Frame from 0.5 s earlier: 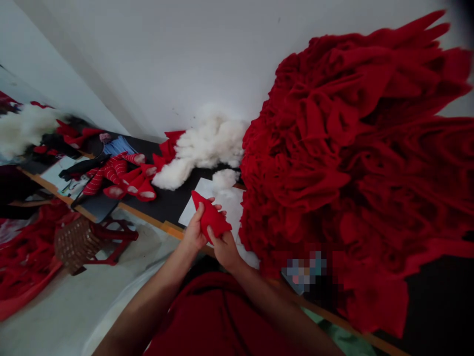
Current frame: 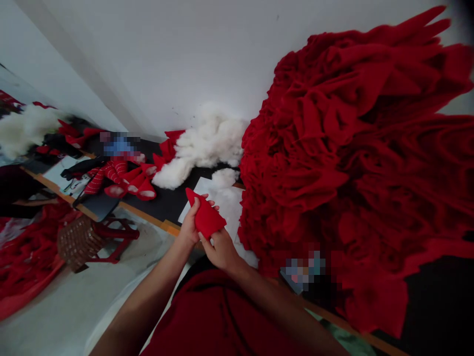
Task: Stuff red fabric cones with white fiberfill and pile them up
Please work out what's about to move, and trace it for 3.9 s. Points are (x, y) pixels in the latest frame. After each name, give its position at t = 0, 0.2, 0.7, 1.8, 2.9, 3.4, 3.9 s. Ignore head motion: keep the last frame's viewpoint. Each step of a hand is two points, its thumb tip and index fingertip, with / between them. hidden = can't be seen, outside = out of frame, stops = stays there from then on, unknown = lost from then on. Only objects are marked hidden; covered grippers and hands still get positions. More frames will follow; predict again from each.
red fabric cone: (206, 215) (207, 215) (206, 215) (205, 221) (201, 205) (178, 205) (191, 195)
small white fiberfill clump: (225, 178) (225, 178) (225, 178) (225, 178) (225, 178) (223, 175) (206, 183)
left hand: (198, 197)/(206, 196) (197, 196)/(206, 194) (201, 201)/(208, 200) (188, 190)/(197, 194) (191, 193)/(202, 199) (169, 193)/(177, 194) (186, 183)/(196, 185)
right hand: (201, 235)/(200, 214) (198, 236)/(201, 212) (200, 233)/(199, 212) (199, 241)/(192, 217) (200, 228)/(189, 218) (218, 192)/(212, 181) (211, 187)/(208, 182)

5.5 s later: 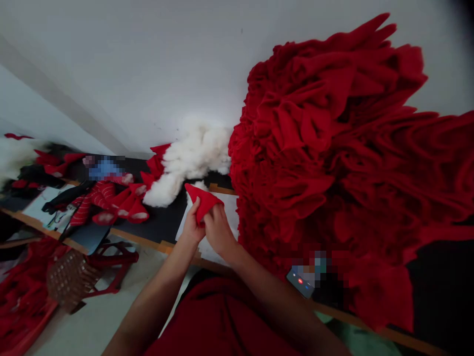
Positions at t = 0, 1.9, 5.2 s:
red fabric cone: (204, 202) (211, 225) (203, 222)
left hand: (199, 198)/(209, 199) (196, 211)/(215, 204) (192, 210)/(207, 212)
right hand: (205, 215)/(198, 205) (208, 248)/(200, 223) (211, 242)/(200, 234)

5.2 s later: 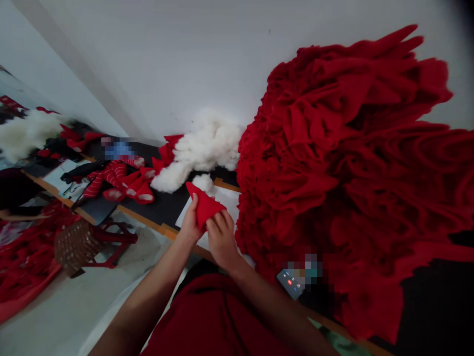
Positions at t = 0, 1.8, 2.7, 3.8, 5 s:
red fabric cone: (205, 206) (209, 214) (211, 214) (208, 210) (202, 206)
left hand: (196, 194)/(210, 197) (196, 195)/(217, 193) (210, 204)/(215, 199) (201, 200)/(213, 204) (208, 201)/(207, 206)
right hand: (209, 225)/(201, 216) (205, 233)/(198, 209) unknown

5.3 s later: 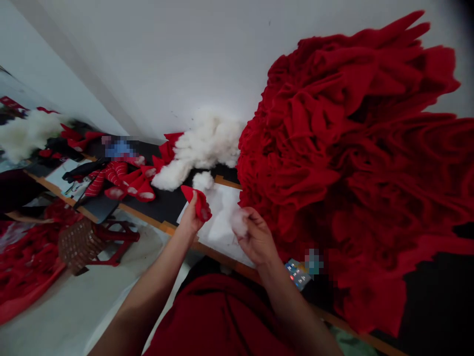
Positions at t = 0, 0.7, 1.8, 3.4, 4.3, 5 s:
red fabric cone: (198, 203) (213, 199) (217, 208) (223, 214) (217, 213) (216, 216)
left hand: (198, 190)/(204, 199) (203, 194)/(216, 195) (207, 198)/(221, 199) (210, 195)/(224, 199) (207, 196)/(219, 197) (208, 200)/(219, 197)
right hand: (238, 215)/(238, 213) (213, 217)/(208, 202) (223, 227)/(215, 209) unknown

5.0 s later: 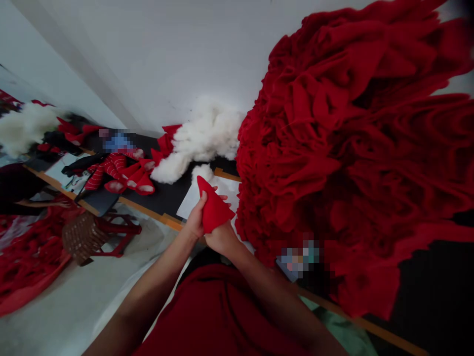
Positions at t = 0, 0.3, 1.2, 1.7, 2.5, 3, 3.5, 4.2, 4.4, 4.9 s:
red fabric cone: (214, 207) (215, 205) (201, 209) (179, 200) (212, 190) (208, 176) (211, 186) (214, 190) (218, 191) (224, 198)
small white fiberfill clump: (202, 174) (202, 174) (202, 174) (202, 174) (220, 178) (222, 189) (225, 180) stops
left hand: (206, 191)/(217, 188) (209, 190)/(218, 190) (195, 196)/(201, 197) (171, 186)/(178, 187) (209, 176)/(216, 178) (203, 163)/(209, 167) (208, 170)/(216, 176) (206, 193)/(205, 185) (212, 197)/(210, 186) (216, 201)/(215, 198)

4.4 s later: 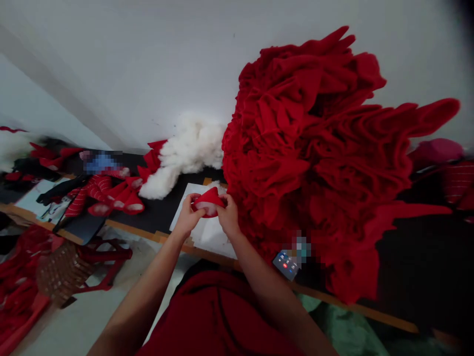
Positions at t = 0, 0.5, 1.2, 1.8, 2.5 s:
red fabric cone: (209, 202) (215, 208) (212, 210) (186, 212) (117, 196)
left hand: (204, 209)/(200, 198) (208, 212)/(206, 210) (212, 221)/(205, 212) (178, 204)/(186, 205) (111, 183)/(117, 187)
right hand: (217, 207)/(217, 199) (225, 206)/(222, 203) (225, 219)/(221, 213) (195, 220)/(194, 213) (184, 223)/(185, 218)

